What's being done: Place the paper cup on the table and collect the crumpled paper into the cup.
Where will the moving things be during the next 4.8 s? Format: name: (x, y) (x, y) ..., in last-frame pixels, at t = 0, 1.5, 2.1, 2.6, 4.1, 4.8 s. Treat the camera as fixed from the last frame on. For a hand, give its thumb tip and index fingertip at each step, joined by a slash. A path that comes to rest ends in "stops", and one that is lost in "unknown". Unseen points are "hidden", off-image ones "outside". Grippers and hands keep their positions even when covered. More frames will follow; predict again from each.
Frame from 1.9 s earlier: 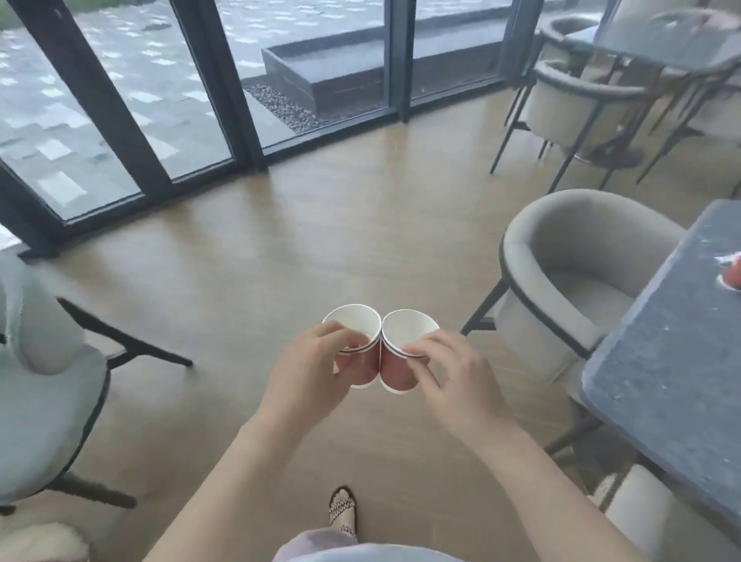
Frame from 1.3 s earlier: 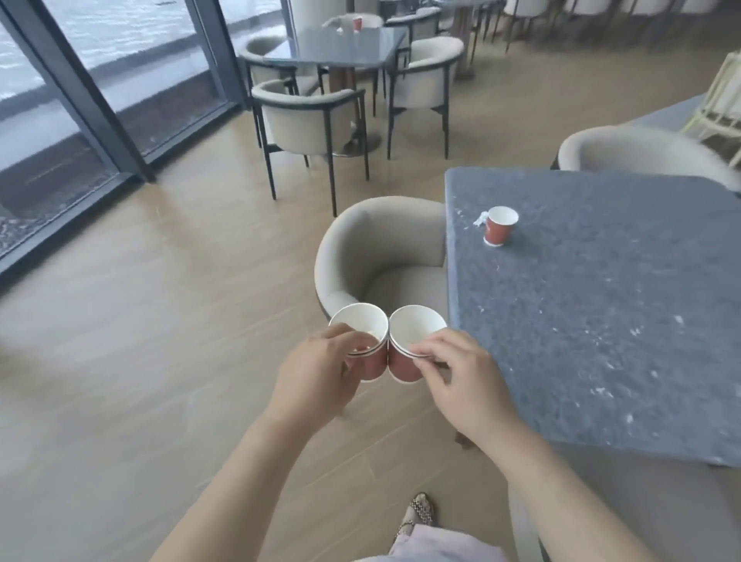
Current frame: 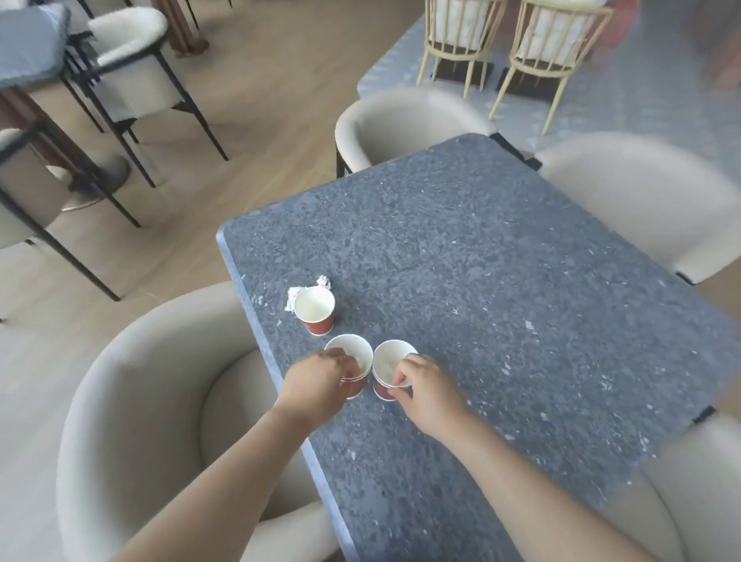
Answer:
stack of red paper cups: (393, 367) (399, 370) (399, 370) (399, 370) (414, 363) (436, 294)
red paper cup: (315, 309) (315, 309) (315, 309) (315, 309) (357, 296) (397, 326)
crumpled white paper: (292, 299) (294, 295) (298, 303) (364, 330) hidden hidden
crumpled white paper: (323, 283) (323, 283) (342, 283) (394, 333) hidden hidden
left hand: (353, 376)/(357, 372) (283, 294)/(289, 281) (292, 299)/(300, 289) (360, 331)/(368, 313) (360, 313)/(367, 309) (372, 330)/(383, 328)
right hand: (391, 385)/(397, 383) (336, 279)/(329, 269) (339, 290)/(337, 287) (390, 346)/(386, 339) (422, 369)/(420, 367) (441, 317)/(441, 317)

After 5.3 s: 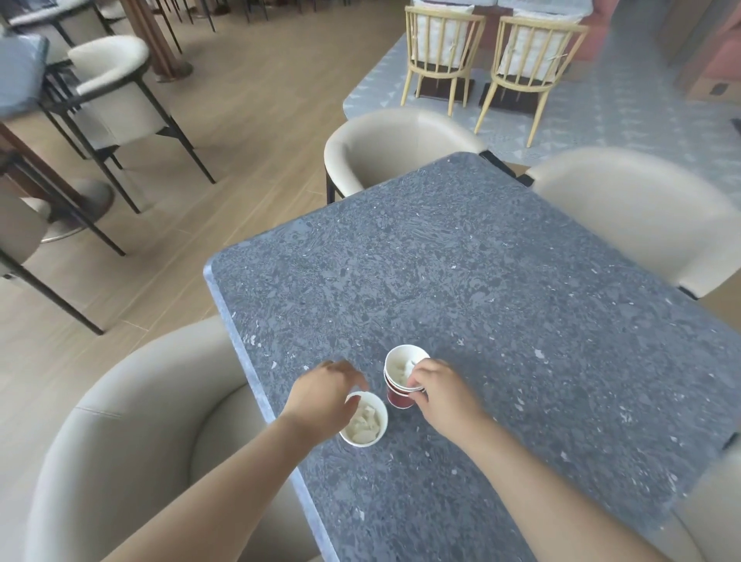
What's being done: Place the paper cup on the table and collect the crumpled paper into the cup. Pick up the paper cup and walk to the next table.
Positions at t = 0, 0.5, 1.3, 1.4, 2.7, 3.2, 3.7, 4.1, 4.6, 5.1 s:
stack of red paper cups: (364, 419) (369, 417) (478, 374) (518, 380) hidden hidden outside outside outside (4, 90)
stack of red paper cups: (405, 372) (408, 378) (546, 387) (592, 393) hidden hidden outside outside outside (25, 83)
left hand: (360, 388)/(369, 383) (391, 438)/(380, 420) (492, 391)/(493, 375) (536, 402)/(536, 385) unknown
right hand: (412, 387)/(408, 382) (412, 396)/(408, 393) (559, 399)/(543, 382) (608, 407)/(591, 386) unknown

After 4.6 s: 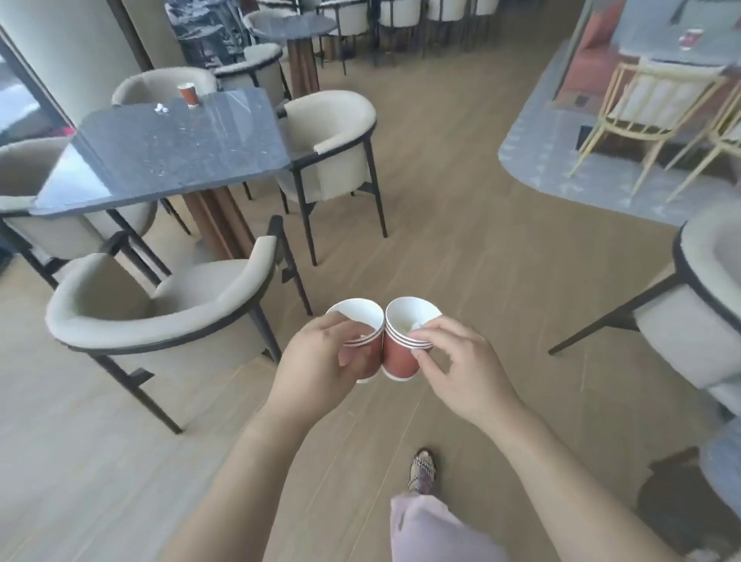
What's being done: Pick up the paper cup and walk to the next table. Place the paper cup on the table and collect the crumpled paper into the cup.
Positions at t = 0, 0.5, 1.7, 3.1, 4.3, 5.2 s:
stack of red paper cups: (359, 336) (420, 180) (448, 49) (340, 16) (232, 39) (177, 63)
stack of red paper cups: (409, 336) (447, 199) (465, 65) (343, 30) (225, 54) (169, 74)
left hand: (364, 348)/(377, 340) (416, 188)/(425, 183) (444, 53)/(448, 52) (341, 18)/(340, 21) (236, 43)/(232, 41) (184, 65)/(180, 65)
right hand: (419, 349)/(408, 337) (457, 192)/(451, 185) (469, 53)/(468, 48) (349, 22)/(345, 19) (231, 42)/(228, 40) (172, 61)/(169, 60)

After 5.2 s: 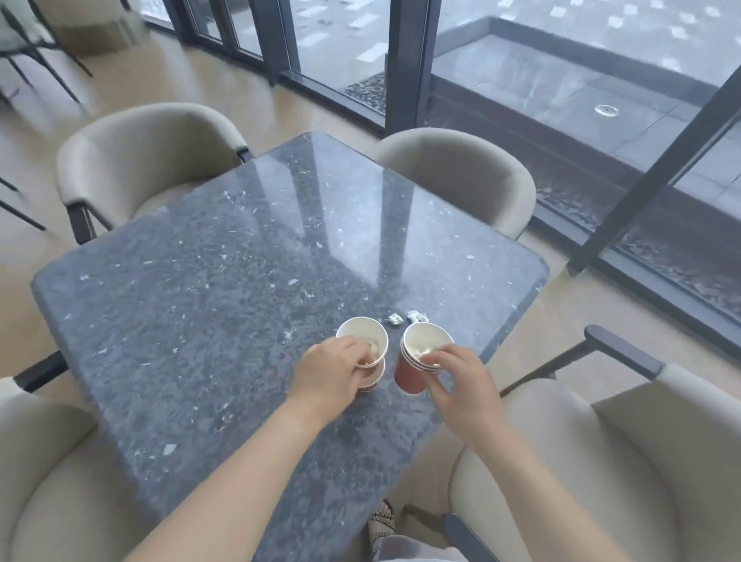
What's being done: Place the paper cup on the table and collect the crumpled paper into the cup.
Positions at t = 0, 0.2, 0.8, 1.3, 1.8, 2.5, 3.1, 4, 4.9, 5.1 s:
stack of red paper cups: (362, 346) (363, 351) (361, 340) (361, 340) (361, 340) (361, 340) (361, 340) (361, 340) (358, 345) (352, 363)
stack of red paper cups: (420, 356) (412, 352) (398, 344) (400, 347) (400, 347) (400, 347) (400, 347) (400, 347) (403, 345) (395, 351)
crumpled white paper: (418, 316) (418, 316) (418, 316) (417, 320) (414, 333) (387, 334) (427, 332) (417, 314) hidden hidden
left hand: (360, 370)/(369, 363) (357, 366)/(369, 362) (378, 329)/(376, 326) (392, 296)/(390, 294) (395, 320)/(398, 318) (361, 344)/(367, 320) (406, 330)/(412, 312) (389, 321)/(391, 316) (359, 360)/(366, 358) (352, 364)/(355, 361)
right hand: (423, 373)/(420, 361) (414, 367)/(411, 360) (407, 337)/(405, 328) (420, 316)/(418, 310) (418, 324)/(414, 321) (380, 333)/(377, 321) (428, 337)/(426, 319) (419, 306)/(418, 304) (407, 362)/(399, 357) (398, 360)/(393, 356)

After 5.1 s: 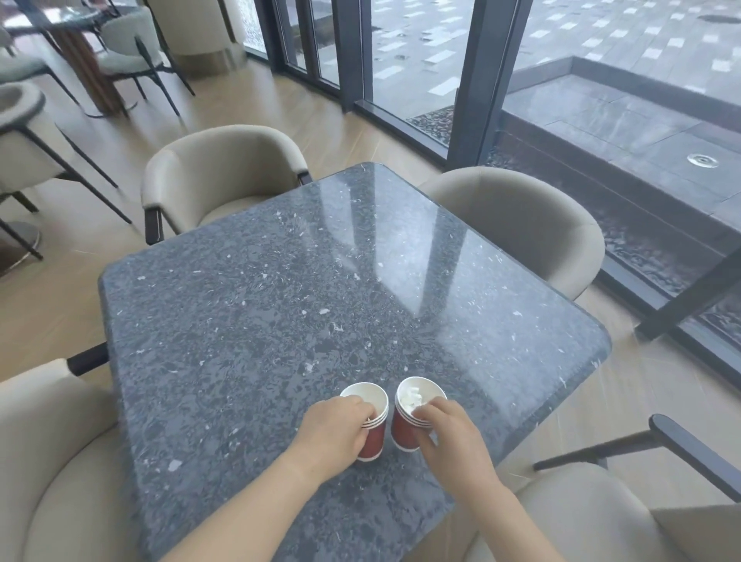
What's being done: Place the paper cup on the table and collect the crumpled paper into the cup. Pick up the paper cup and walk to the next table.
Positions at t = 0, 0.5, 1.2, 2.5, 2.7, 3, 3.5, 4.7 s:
stack of red paper cups: (366, 418) (193, 544) hidden hidden hidden hidden hidden hidden
stack of red paper cups: (416, 411) (260, 507) hidden hidden hidden hidden hidden hidden
left hand: (365, 420)/(370, 415) (190, 549)/(200, 526) unknown
right hand: (416, 424)/(412, 419) (256, 529)/(244, 525) unknown

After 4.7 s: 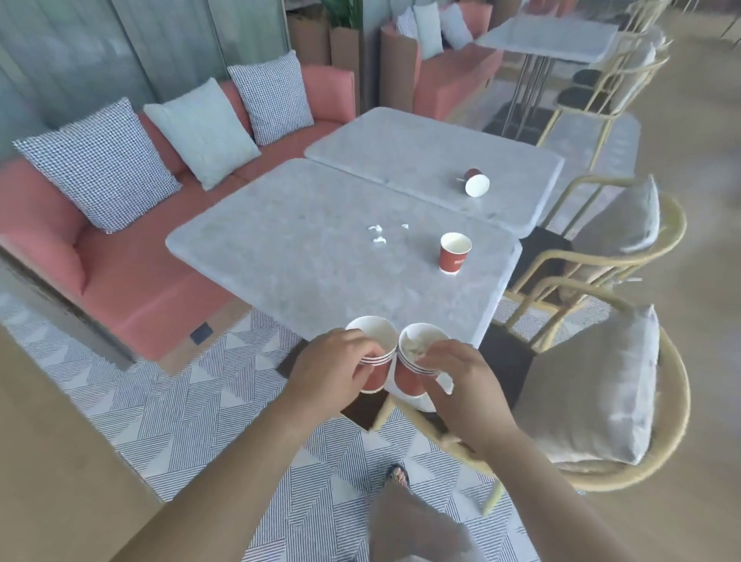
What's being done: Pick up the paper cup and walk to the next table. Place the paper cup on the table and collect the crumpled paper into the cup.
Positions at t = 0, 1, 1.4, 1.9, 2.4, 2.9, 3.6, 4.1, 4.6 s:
stack of red paper cups: (373, 352) (385, 238) (395, 232) (397, 242) (393, 227) (366, 204) (361, 197) (377, 238) (397, 231)
stack of red paper cups: (419, 357) (417, 262) stops
red paper cup: (454, 253) (454, 253) (454, 253) (456, 250) (446, 234) (392, 216) (366, 229) hidden hidden
left hand: (372, 363)/(381, 352) (371, 249)/(378, 249) (392, 243)/(402, 226) (391, 250)/(412, 231) (391, 230)/(405, 209) (363, 209)/(375, 186) (357, 205)/(376, 178) (371, 245)/(392, 225) (400, 239)/(413, 215)
right hand: (427, 377)/(416, 362) (408, 257)/(409, 254) (428, 241)/(434, 237) (446, 256)/(445, 251) (448, 236)/(446, 234) (395, 225)/(391, 223) (376, 231)/(380, 225) (391, 249)/(405, 231) (410, 247)/(426, 230)

